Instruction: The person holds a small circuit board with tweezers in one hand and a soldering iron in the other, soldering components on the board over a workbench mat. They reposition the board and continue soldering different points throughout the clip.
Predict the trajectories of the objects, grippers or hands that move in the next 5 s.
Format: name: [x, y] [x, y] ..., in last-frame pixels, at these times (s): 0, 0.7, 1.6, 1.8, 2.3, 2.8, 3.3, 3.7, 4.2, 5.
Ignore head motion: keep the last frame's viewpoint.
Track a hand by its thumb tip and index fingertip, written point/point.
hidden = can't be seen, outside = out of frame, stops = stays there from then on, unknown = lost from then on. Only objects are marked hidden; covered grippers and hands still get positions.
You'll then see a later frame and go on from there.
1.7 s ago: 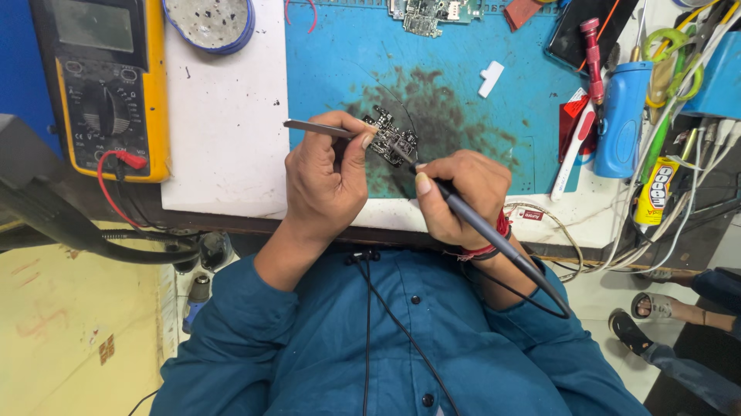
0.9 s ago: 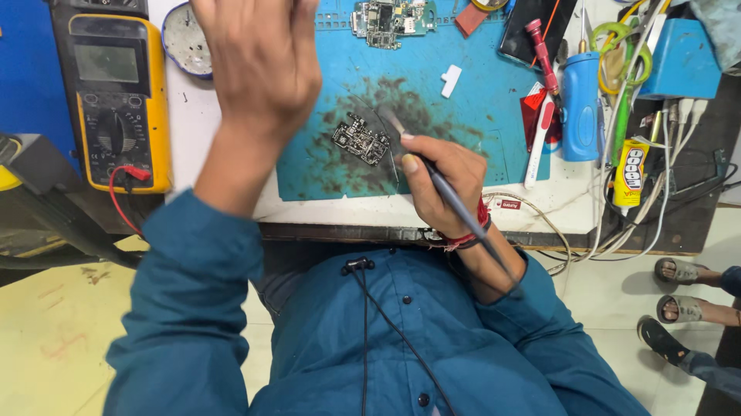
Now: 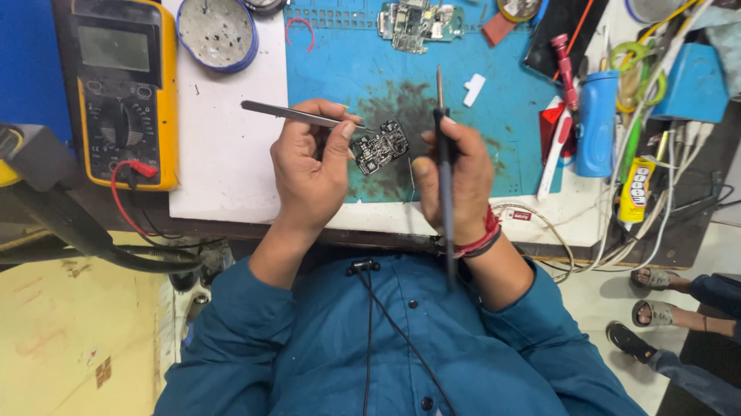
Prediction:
metal tweezers: [303, 117] [330, 144] [330, 141] stops
grey-blue soldering iron: [445, 173] [455, 207] [457, 211] stops
left hand: [348, 122]/[340, 110] [368, 148]/[362, 142] [369, 145]/[361, 139] stops
right hand: [414, 156]/[444, 120] [419, 180]/[423, 177] [419, 184]/[425, 182] [419, 185]/[422, 182] [417, 185]/[421, 180] [412, 187]/[418, 183] [414, 188]/[418, 184] stops

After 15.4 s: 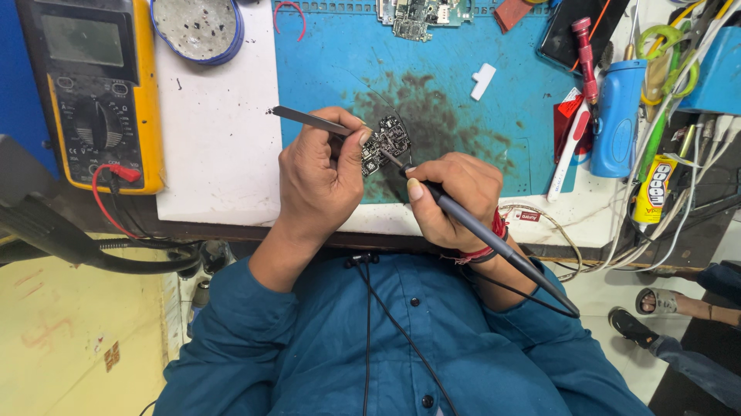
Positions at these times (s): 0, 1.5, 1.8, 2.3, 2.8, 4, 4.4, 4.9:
metal tweezers: [320, 124] [320, 124] [320, 123] [321, 123] [321, 123] [320, 123] [320, 121] [294, 113]
grey-blue soldering iron: [453, 208] [450, 209] [453, 208] [450, 209] [450, 209] [450, 210] [456, 204] [414, 175]
left hand: [364, 128]/[353, 122] [364, 129]/[353, 123] [365, 128]/[355, 122] [365, 128]/[355, 122] [365, 129]/[355, 123] [365, 128]/[355, 122] [363, 127]/[352, 120] [345, 118]/[333, 109]
right hand: [412, 181]/[417, 173] [412, 183]/[416, 177] [413, 182]/[417, 174] [411, 184]/[416, 176] [411, 184]/[416, 176] [412, 184]/[415, 178] [416, 173]/[420, 163] [396, 155]/[391, 130]

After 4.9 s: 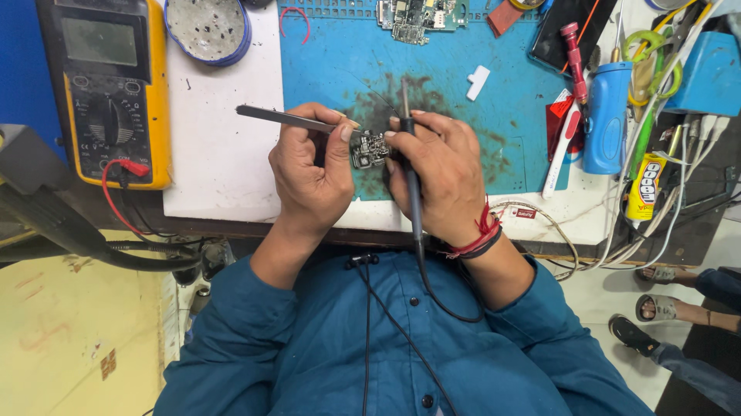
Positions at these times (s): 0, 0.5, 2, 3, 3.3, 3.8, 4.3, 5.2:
metal tweezers: [295, 120] [310, 122] [323, 123] stops
grey-blue soldering iron: [412, 179] [441, 183] [452, 200] stops
left hand: [344, 125]/[333, 116] [355, 128]/[344, 120] [362, 130]/[354, 124] stops
right hand: [395, 160]/[390, 135] [409, 159]/[438, 128] [407, 176]/[411, 168] stops

